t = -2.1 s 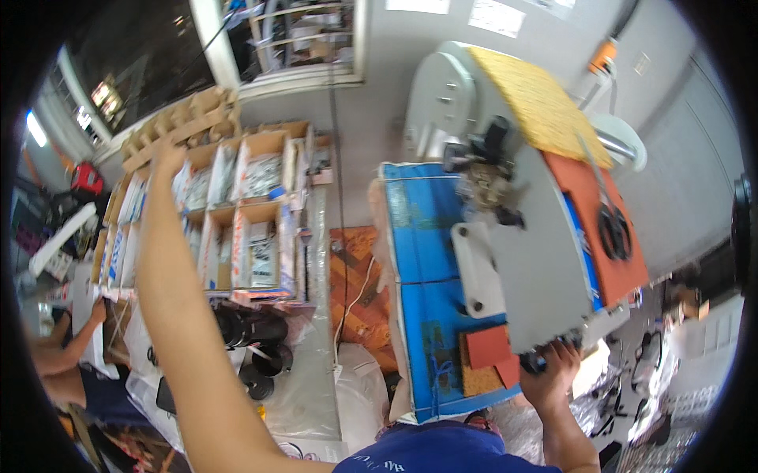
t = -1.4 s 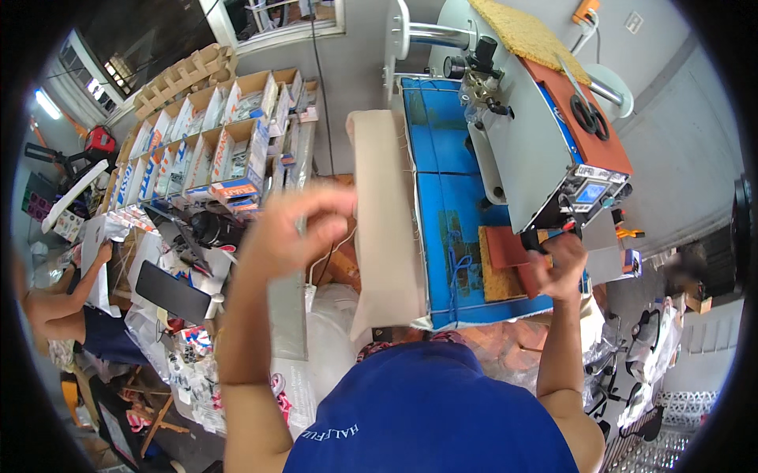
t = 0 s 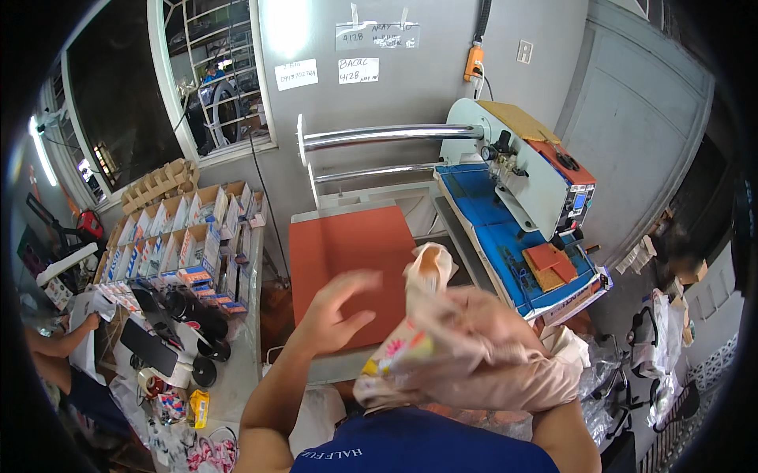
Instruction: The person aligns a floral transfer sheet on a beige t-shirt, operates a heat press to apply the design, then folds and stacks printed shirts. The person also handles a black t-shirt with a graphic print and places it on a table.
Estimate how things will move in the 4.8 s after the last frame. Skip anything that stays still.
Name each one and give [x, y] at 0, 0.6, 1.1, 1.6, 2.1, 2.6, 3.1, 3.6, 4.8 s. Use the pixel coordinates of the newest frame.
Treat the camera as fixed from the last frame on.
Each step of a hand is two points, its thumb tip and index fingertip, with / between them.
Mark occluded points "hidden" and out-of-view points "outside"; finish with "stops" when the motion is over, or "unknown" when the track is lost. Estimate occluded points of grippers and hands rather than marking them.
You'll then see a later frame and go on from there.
beige t-shirt with flower print: [468, 349] [460, 389] [382, 390] [412, 367] [371, 343] [357, 298] [364, 314] [362, 301] [360, 295]
left hand: [390, 319]/[398, 300] [391, 378]/[376, 369] [296, 389]/[292, 386] [297, 373]/[295, 368] [186, 305]/[186, 301] [255, 208]/[257, 212] [317, 233]/[313, 218] [297, 320]/[295, 316] [293, 365]/[288, 361]
right hand: [445, 334]/[414, 316] [574, 346]/[572, 337] [515, 340]/[519, 343] [509, 326]/[510, 332] [534, 231]/[531, 222] [415, 173]/[418, 174] [365, 221]/[373, 208] [425, 296]/[429, 293] [463, 325]/[464, 326]

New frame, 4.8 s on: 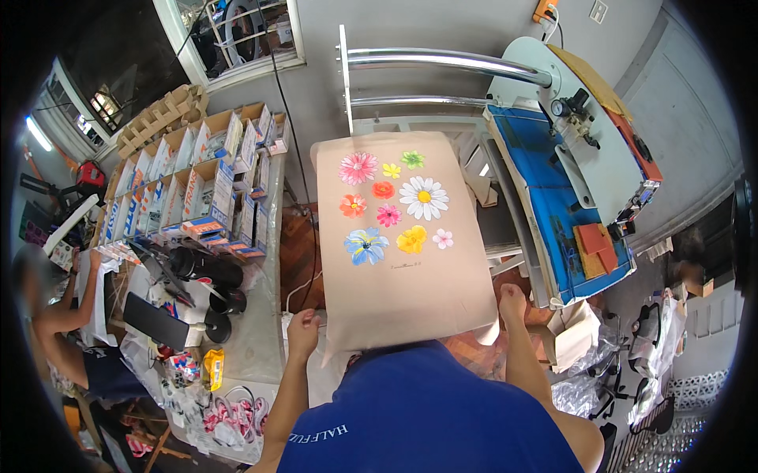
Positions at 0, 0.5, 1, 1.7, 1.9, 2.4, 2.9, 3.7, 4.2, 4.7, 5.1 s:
sliding heat press head with blue platen: [580, 171] [580, 171] [580, 171] [580, 171] [580, 171] [589, 172] [583, 170] [586, 175] [583, 171] [570, 172] [524, 172]
left hand: [319, 315]/[313, 310] [335, 304]/[329, 300] [341, 317]/[333, 313] [336, 319]/[332, 316] [335, 325]/[327, 319] [355, 323]/[338, 298] [338, 297]/[323, 284] [341, 176]/[323, 163] [302, 305]/[319, 308] [343, 387]/[345, 392] [351, 358]/[350, 361]
right hand: [503, 287]/[503, 288] [491, 278]/[492, 276] [485, 282]/[488, 285] [486, 289]/[489, 289] [498, 296]/[505, 289] [616, 226]/[625, 222] [605, 218]/[616, 224] [607, 222]/[619, 223] [605, 218]/[616, 220] [592, 226]/[604, 231] [539, 245]/[554, 236]

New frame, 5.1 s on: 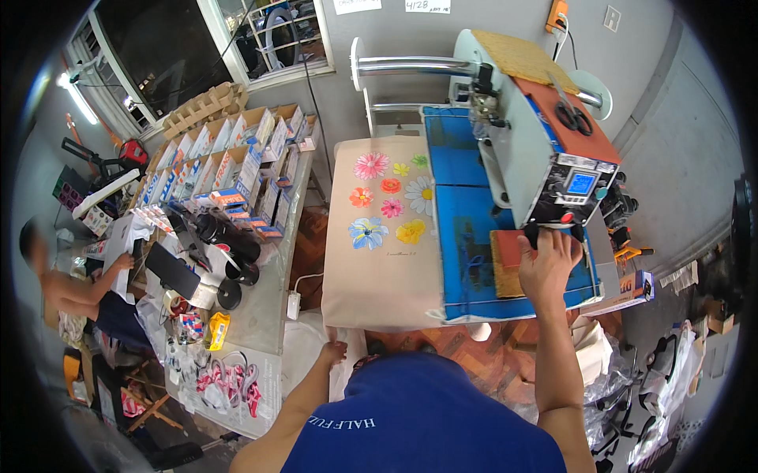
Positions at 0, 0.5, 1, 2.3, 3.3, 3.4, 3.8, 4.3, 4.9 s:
sliding heat press head with blue platen: [521, 171] [443, 169] [414, 171] stops
left hand: [348, 347]/[348, 350] [338, 386]/[338, 384] [314, 367]/[314, 369] [451, 104]/[427, 82] [453, 104]/[407, 66] [453, 103]/[411, 72] [454, 103]/[413, 73] [450, 102]/[406, 60] [448, 106]/[411, 72]
right hand: [524, 238]/[542, 230] [425, 246]/[467, 191] [382, 245]/[415, 195] [321, 406]/[294, 400] [336, 402]/[316, 396] [339, 404]/[319, 398] [347, 413]/[328, 410] [391, 419]/[378, 412] [372, 36]/[379, 27]

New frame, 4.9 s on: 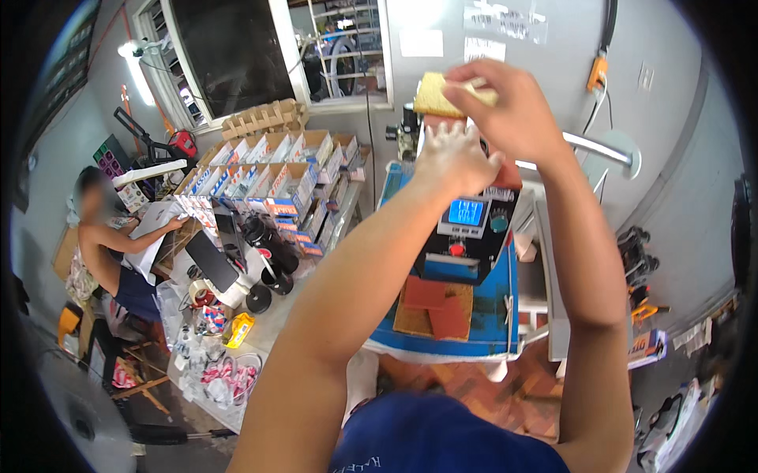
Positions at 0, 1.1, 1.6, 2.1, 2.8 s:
left hand: [497, 157]/[468, 123] [492, 153]/[464, 128] [487, 133]/[470, 113] [288, 311]/[286, 310] [240, 291]/[235, 298]
right hand: [451, 93]/[454, 85] [440, 108]/[458, 96] [450, 94]/[453, 95] [468, 93]/[474, 88] [471, 92]/[476, 88]

